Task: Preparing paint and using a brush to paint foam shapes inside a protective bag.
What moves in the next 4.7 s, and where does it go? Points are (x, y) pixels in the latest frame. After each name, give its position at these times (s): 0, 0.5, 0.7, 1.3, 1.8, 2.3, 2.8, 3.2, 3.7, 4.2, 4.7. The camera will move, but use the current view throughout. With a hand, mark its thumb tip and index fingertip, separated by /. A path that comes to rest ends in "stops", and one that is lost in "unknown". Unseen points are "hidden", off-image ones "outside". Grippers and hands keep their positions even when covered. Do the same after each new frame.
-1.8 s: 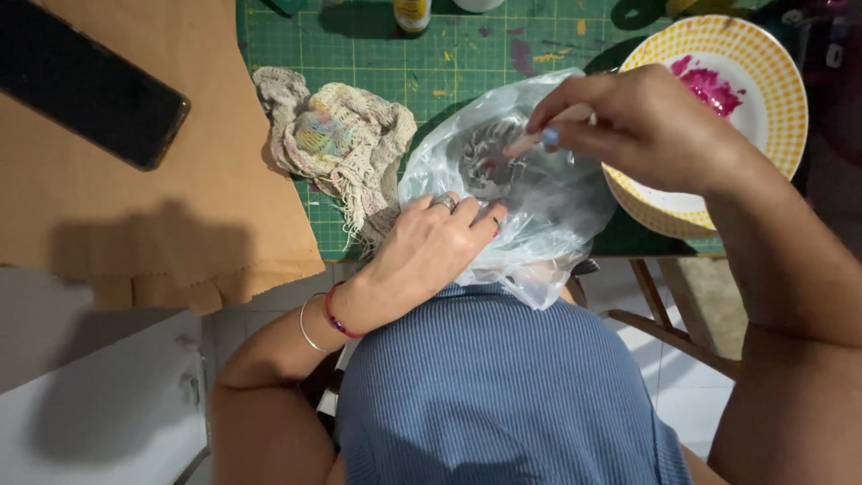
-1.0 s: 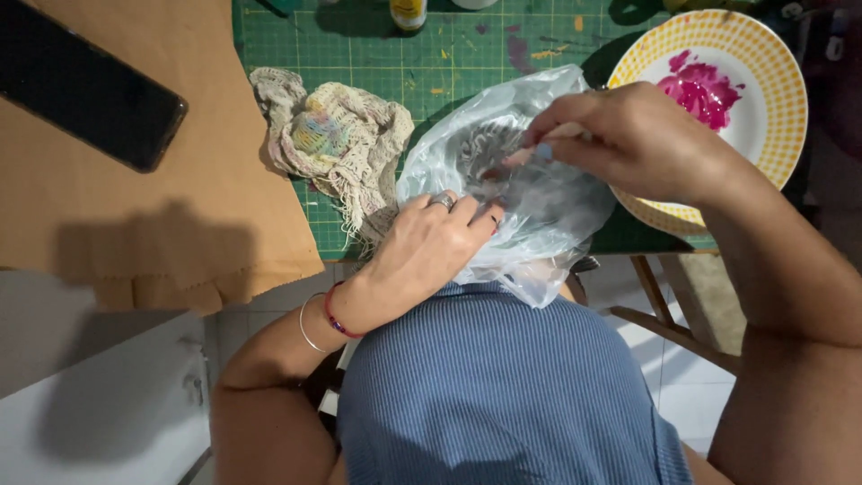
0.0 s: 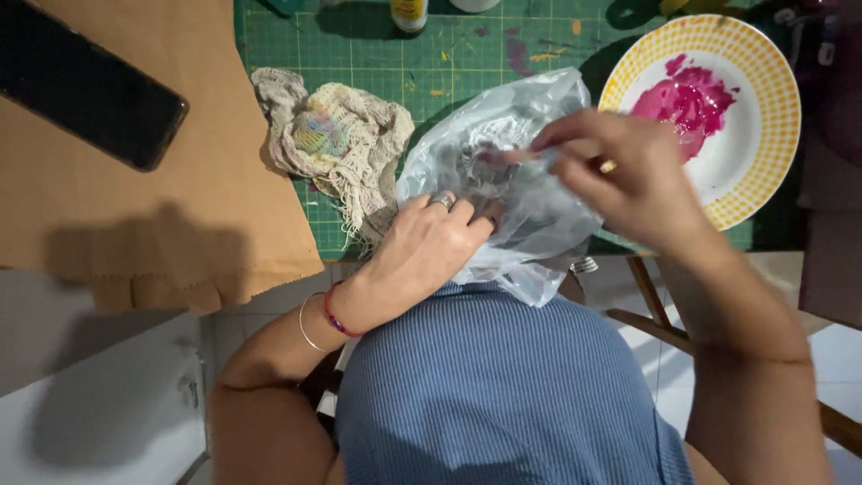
wooden-handled paintbrush: (545, 152) (541, 147) (546, 154) (529, 175) (519, 182) (538, 181) (548, 183) (543, 175) (535, 170) (540, 173) (523, 178)
left hand: (467, 221)/(469, 233) (479, 223)/(477, 225) (481, 214)/(473, 216) (443, 96)/(450, 112) (452, 90)/(453, 104) (441, 89)/(450, 108) (443, 89)/(447, 109) (439, 92)/(448, 108) (447, 93)/(451, 113) stops
right hand: (553, 154)/(539, 138) (551, 151)/(540, 137) (556, 157)/(556, 141) (526, 181)/(528, 172) (524, 193)/(526, 185) (549, 188)/(547, 183) (560, 186)/(559, 185) (559, 182)/(555, 178) (547, 180)/(541, 172) (548, 185)/(545, 175) (527, 194)/(525, 178)

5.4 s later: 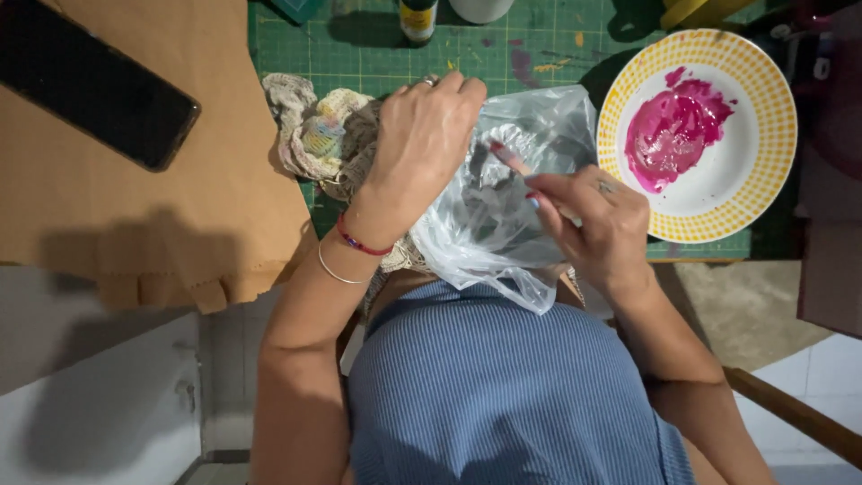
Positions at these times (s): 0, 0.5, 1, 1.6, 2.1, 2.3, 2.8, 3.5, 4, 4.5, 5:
wooden-handled paintbrush: (531, 176) (535, 179) (541, 174) (545, 182) (547, 194) (550, 176) (535, 194) (512, 207) (527, 206) (542, 205) (512, 207)
right hand: (535, 197)/(532, 183) (539, 190)/(537, 175) (544, 187)/(541, 170) (556, 196)/(550, 181) (558, 205)/(553, 188) (563, 193)/(555, 180) (546, 208)/(538, 198) (520, 223)/(512, 211) (542, 219)/(533, 213) (557, 216)/(545, 215) (525, 223)/(519, 218)

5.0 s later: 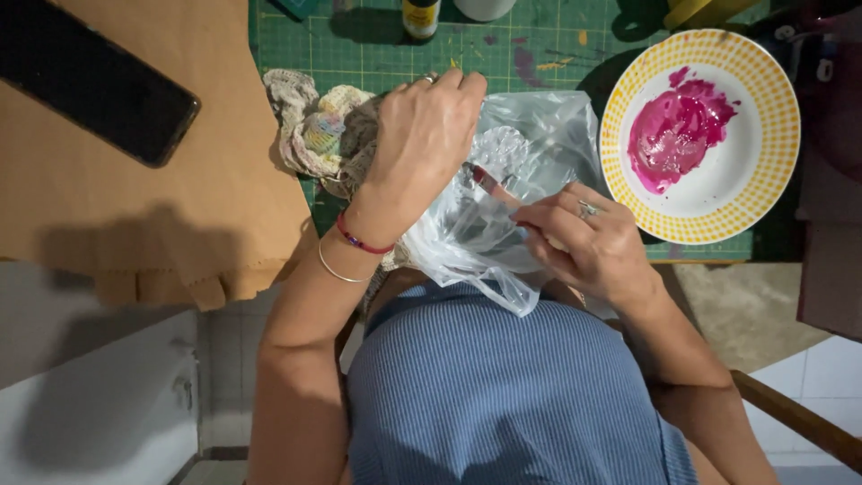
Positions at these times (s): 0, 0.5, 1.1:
wooden-handled paintbrush: (515, 203) (517, 189) (547, 170)
right hand: (528, 220)/(522, 215) (528, 205)/(521, 197) (554, 188)/(546, 174)

